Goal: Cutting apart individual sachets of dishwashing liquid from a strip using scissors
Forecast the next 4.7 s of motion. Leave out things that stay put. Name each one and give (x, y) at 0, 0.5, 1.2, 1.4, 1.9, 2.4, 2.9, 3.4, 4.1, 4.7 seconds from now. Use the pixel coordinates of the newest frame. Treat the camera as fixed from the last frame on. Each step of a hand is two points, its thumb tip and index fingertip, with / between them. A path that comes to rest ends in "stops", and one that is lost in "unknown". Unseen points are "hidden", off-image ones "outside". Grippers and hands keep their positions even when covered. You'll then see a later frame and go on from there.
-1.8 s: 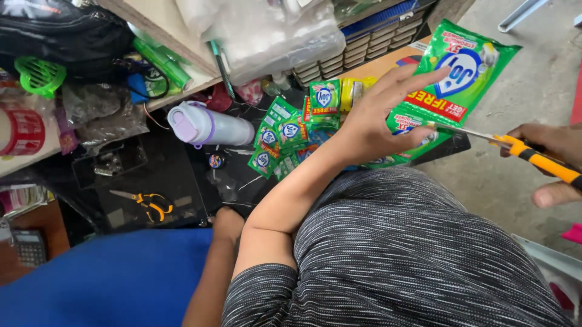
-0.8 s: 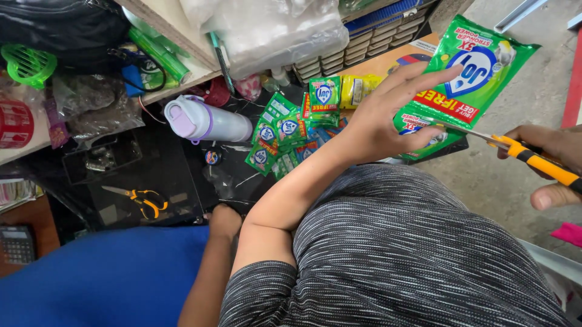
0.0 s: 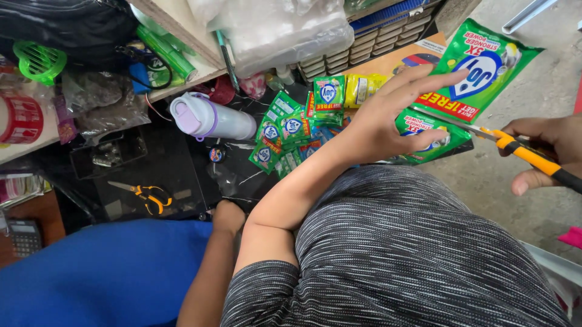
large orange and black scissors: (507, 144) (474, 133) (514, 99) (537, 83) (486, 157) (472, 152) (471, 152) (463, 148) (480, 109) (481, 90)
green Joy sachet strip: (446, 111) (414, 136) (426, 115) (432, 99) (411, 69) (429, 97) (424, 100) (416, 104) (403, 127) (386, 100)
single green Joy sachet: hidden (434, 66) (322, 97) (322, 97) hidden hidden hidden hidden hidden hidden
single green Joy sachet: hidden hidden hidden hidden hidden hidden hidden hidden (347, 82) (305, 101)
left hand: (439, 136)/(457, 78) (426, 137)/(420, 125) (401, 138)/(396, 92) (409, 126)/(423, 106) (394, 99)/(402, 46) (404, 130)/(421, 77) (406, 134)/(422, 74) (405, 136)/(422, 74) (343, 112)/(341, 86) (372, 131)/(374, 99)
right hand: (512, 191)/(505, 151) (441, 162)/(457, 134) (455, 102)/(490, 89) (479, 94)/(502, 77) (481, 200)/(463, 156) (472, 200)/(451, 158) (466, 194)/(462, 163) (456, 188)/(455, 158) (430, 121)/(454, 109) (432, 99)/(449, 91)

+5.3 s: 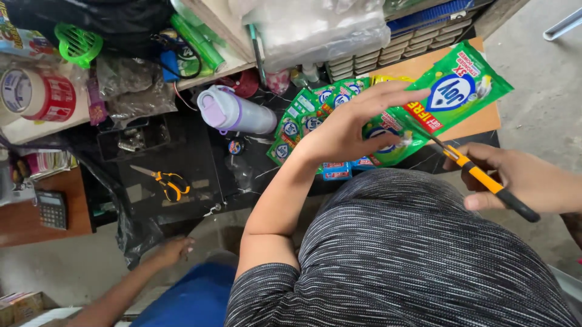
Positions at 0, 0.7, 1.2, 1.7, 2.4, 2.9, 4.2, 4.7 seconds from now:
large orange and black scissors: (467, 166) (469, 170) (468, 169) (462, 166) (434, 114) (423, 99) (457, 162) (474, 151)
green Joy sachet strip: (427, 111) (432, 112) (427, 113) (398, 143) (323, 116) (323, 108) hidden hidden
single green Joy sachet: hidden hidden hidden (450, 89) (343, 99) (342, 100) hidden hidden
yellow Joy sachet strip: (387, 81) (387, 81) (387, 81) (387, 81) (387, 81) (379, 103) (467, 67) (481, 62)
left hand: (403, 140)/(420, 98) (408, 142)/(426, 99) (407, 140)/(424, 93) (409, 147)/(423, 95) (332, 114)/(323, 100) (338, 108)/(324, 94) (410, 125)/(404, 76) (419, 128)/(407, 80)
right hand: (458, 203)/(447, 169) (460, 206)/(445, 163) (454, 202)/(453, 179) (448, 198)/(447, 174) (419, 130)/(431, 98) (413, 101)/(430, 82) (448, 183)/(443, 177) (449, 167)/(460, 156)

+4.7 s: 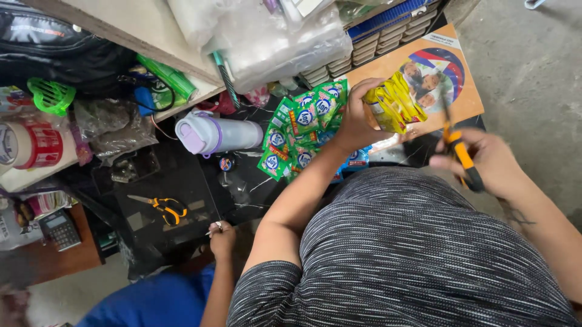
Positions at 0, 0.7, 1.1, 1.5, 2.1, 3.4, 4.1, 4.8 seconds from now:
large orange and black scissors: (456, 144) (448, 115) (445, 122) (479, 93) (473, 98) (529, 104) (466, 116) (413, 126)
yellow Joy sachet strip: (394, 104) (387, 119) (383, 122) (387, 140) (378, 148) (353, 174) (318, 158) (284, 221)
left hand: (398, 127)/(378, 82) (402, 140)/(387, 90) (397, 139)/(391, 93) (406, 172)/(398, 93) (394, 129)/(386, 94) (387, 148)/(387, 126) (355, 141)/(349, 106) (379, 135)/(368, 130)
right hand: (433, 163)/(443, 150) (415, 123)/(428, 108) (416, 124)/(432, 110) (433, 114)/(451, 100) (423, 121)/(443, 105) (560, 88)/(533, 85) (399, 113)/(399, 102) (388, 113)/(392, 106)

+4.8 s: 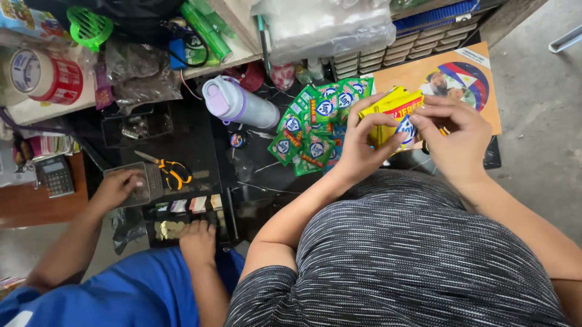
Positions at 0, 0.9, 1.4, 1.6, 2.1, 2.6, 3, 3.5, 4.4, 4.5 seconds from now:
yellow Joy sachet strip: (395, 120) (398, 129) (394, 120) (393, 121) (400, 127) (397, 116) (399, 103) (393, 113) (385, 109) (385, 109)
strip of clear tape: hidden (440, 109) (419, 116) (425, 116) (441, 117) (468, 135) (496, 145) (542, 139) (439, 117) (390, 115)
left hand: (403, 134)/(394, 126) (384, 140)/(381, 137) (384, 146)/(376, 116) (395, 131)/(384, 95) (385, 111)/(392, 102) (375, 102)/(382, 94) (377, 94)/(386, 100) (370, 98)/(378, 108) (409, 130)/(421, 119) (399, 120)/(401, 103)
right hand: (415, 115)/(420, 109) (457, 97)/(465, 98) (439, 116)/(435, 115) (449, 111)/(446, 111) (457, 110)/(459, 113) (493, 124)/(497, 129) (526, 135)/(528, 141) (573, 132)/(535, 127) (466, 112)/(483, 102) (426, 128)/(430, 107)

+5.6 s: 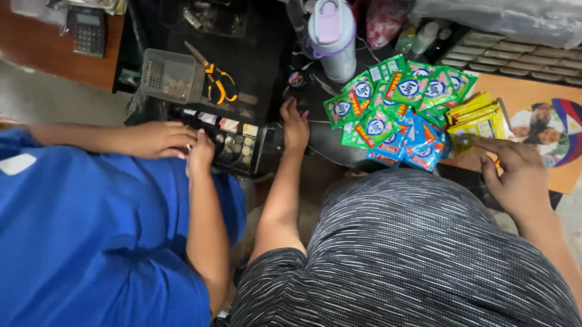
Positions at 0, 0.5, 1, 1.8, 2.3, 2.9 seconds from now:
large orange and black scissors: hidden (517, 143) (514, 145) outside outside outside
yellow Joy sachet strip: (476, 123) (476, 123) (476, 123) (501, 130) outside (559, 146)
strip of clear tape: hidden hidden (295, 103) (320, 115) stops
left hand: (307, 111)/(294, 98) (294, 107)/(299, 100) (305, 104)/(293, 89) (493, 132)/(491, 124) (578, 104)/(548, 112) (517, 158)/(547, 147)
right hand: (488, 156)/(478, 142) (510, 170)/(503, 152) (495, 170)/(515, 141) (534, 195)/(574, 179) (522, 175)/outside outside

